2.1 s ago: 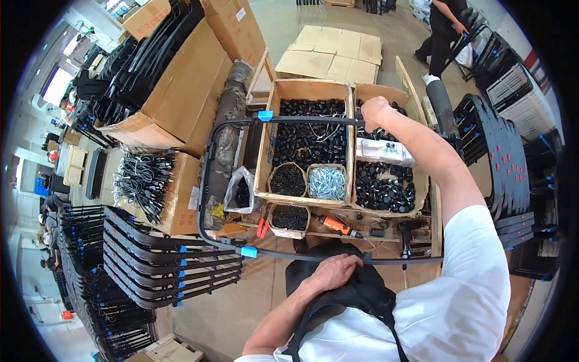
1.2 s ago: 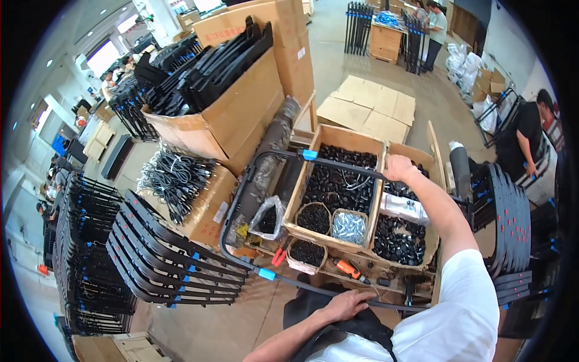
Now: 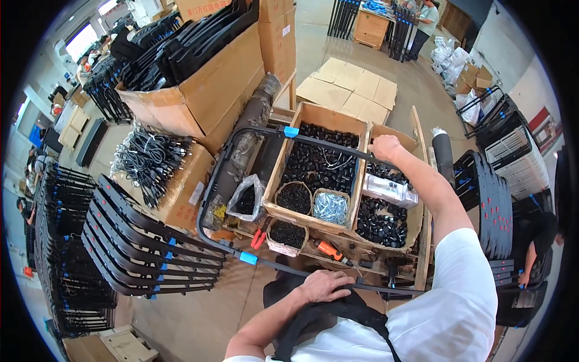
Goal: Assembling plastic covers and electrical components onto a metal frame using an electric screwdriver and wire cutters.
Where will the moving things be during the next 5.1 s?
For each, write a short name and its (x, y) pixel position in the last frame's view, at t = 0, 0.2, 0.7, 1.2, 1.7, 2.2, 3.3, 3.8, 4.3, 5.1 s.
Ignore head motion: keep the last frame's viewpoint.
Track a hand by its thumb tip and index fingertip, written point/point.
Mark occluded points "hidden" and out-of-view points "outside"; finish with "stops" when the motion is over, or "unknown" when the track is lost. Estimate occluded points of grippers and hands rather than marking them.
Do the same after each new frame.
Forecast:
black power cord: hidden hidden hidden hidden hidden hidden (151, 152) (109, 146) (98, 128) (56, 93)
left hand: (349, 294)/(352, 281) (352, 291)/(351, 277) (348, 293)/(352, 281) (347, 294)/(355, 282) (345, 294)/(358, 281) (354, 287)/(356, 278) (154, 148)/(149, 154) (110, 139)/(115, 140) (108, 137)/(108, 133) (59, 91)/(65, 91)
right hand: (371, 149)/(378, 149) (369, 147)/(379, 149) (381, 162)/(382, 157) (384, 159)/(384, 156) (380, 161)/(381, 158) (366, 155)/(370, 147) (354, 282)/(372, 289) (362, 272)/(377, 280) stops

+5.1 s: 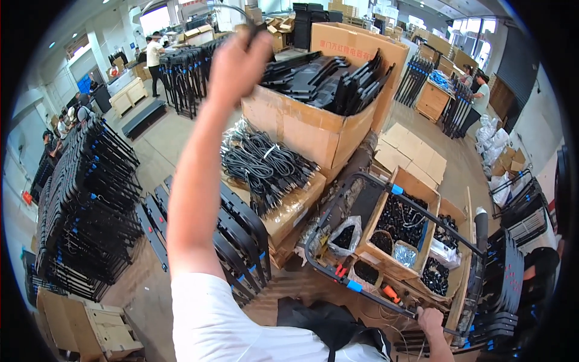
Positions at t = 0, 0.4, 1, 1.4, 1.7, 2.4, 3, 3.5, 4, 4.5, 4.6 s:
black power cord: (252, 34) (366, 256) (362, 272) stops
left hand: (269, 37)/(257, 42) (366, 272)/(359, 279) (357, 282)/(352, 276) stops
right hand: (418, 313)/(426, 317) (407, 323)/(421, 321) (419, 328)/(426, 324) (419, 329)/(424, 326) (416, 323)/(422, 317) (410, 318)/(419, 314) (411, 319)/(421, 314) (412, 313)/(420, 310) stops

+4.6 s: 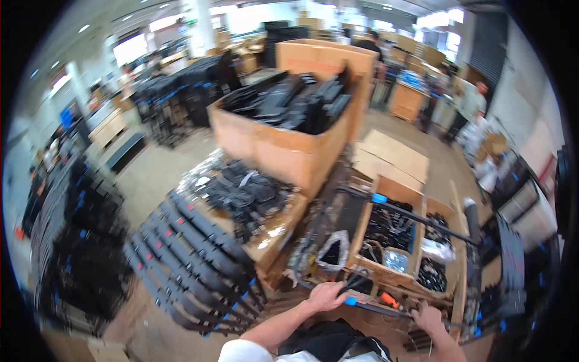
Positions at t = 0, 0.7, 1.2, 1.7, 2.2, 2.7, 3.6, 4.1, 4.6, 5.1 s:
black power cord: (351, 283) (347, 283) (347, 283) (347, 285) (348, 281) (377, 267) (412, 282) (396, 291) (380, 310) (337, 310)
left hand: (348, 294)/(341, 290) (343, 295)/(338, 291) (344, 295)/(337, 290) (344, 297)/(336, 292) (343, 292)/(338, 289) (371, 282)/(367, 292) (356, 315)/(351, 300) (356, 269)/(361, 257) (365, 287)/(363, 286) (331, 292)/(329, 293)
right hand: (415, 312)/(422, 307) (408, 317)/(418, 315) (414, 323)/(418, 323) (408, 322)/(415, 316) (401, 303)/(405, 306) (396, 232)/(388, 238) (427, 233)/(418, 244) (407, 289)/(403, 307) (377, 287)/(372, 297) (338, 294)/(334, 302)

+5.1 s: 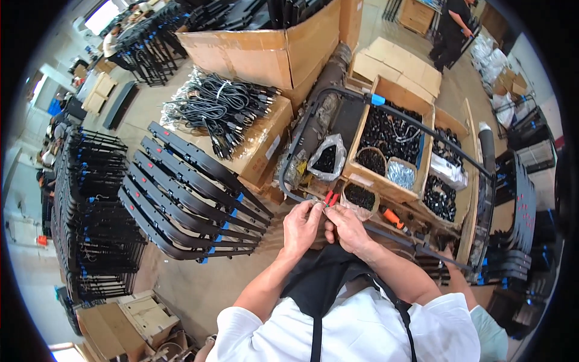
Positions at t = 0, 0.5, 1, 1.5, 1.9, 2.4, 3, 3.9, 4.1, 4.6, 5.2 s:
black power cord: (327, 226) (305, 235) (298, 232) (297, 227) (296, 227) (290, 219) (297, 219) (301, 208) (303, 194) (298, 188) (303, 187)
left hand: (319, 205)/(318, 206) (304, 215)/(309, 215) (302, 209)/(308, 212) (300, 207)/(304, 212) (299, 208)/(301, 211) (280, 226)/(282, 226) (294, 233)/(297, 240) (290, 222)/(293, 228) (296, 215)/(301, 217) (294, 209)/(297, 212) (298, 209)/(302, 211)
right hand: (328, 208)/(324, 217) (310, 232)/(308, 238) (305, 226)/(303, 235) (299, 225)/(297, 234) (296, 225)/(296, 236) (298, 209)/(291, 216) (312, 195)/(325, 203) (324, 160)/(321, 168) (321, 140)/(319, 147) (300, 161)/(303, 169) (335, 153)/(335, 154)

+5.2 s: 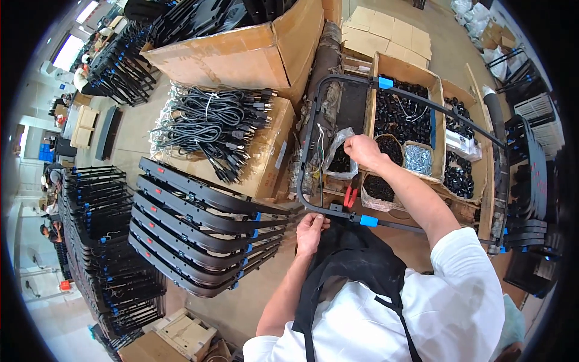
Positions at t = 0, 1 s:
right hand: (349, 148)/(349, 149) (338, 156)/(339, 157)

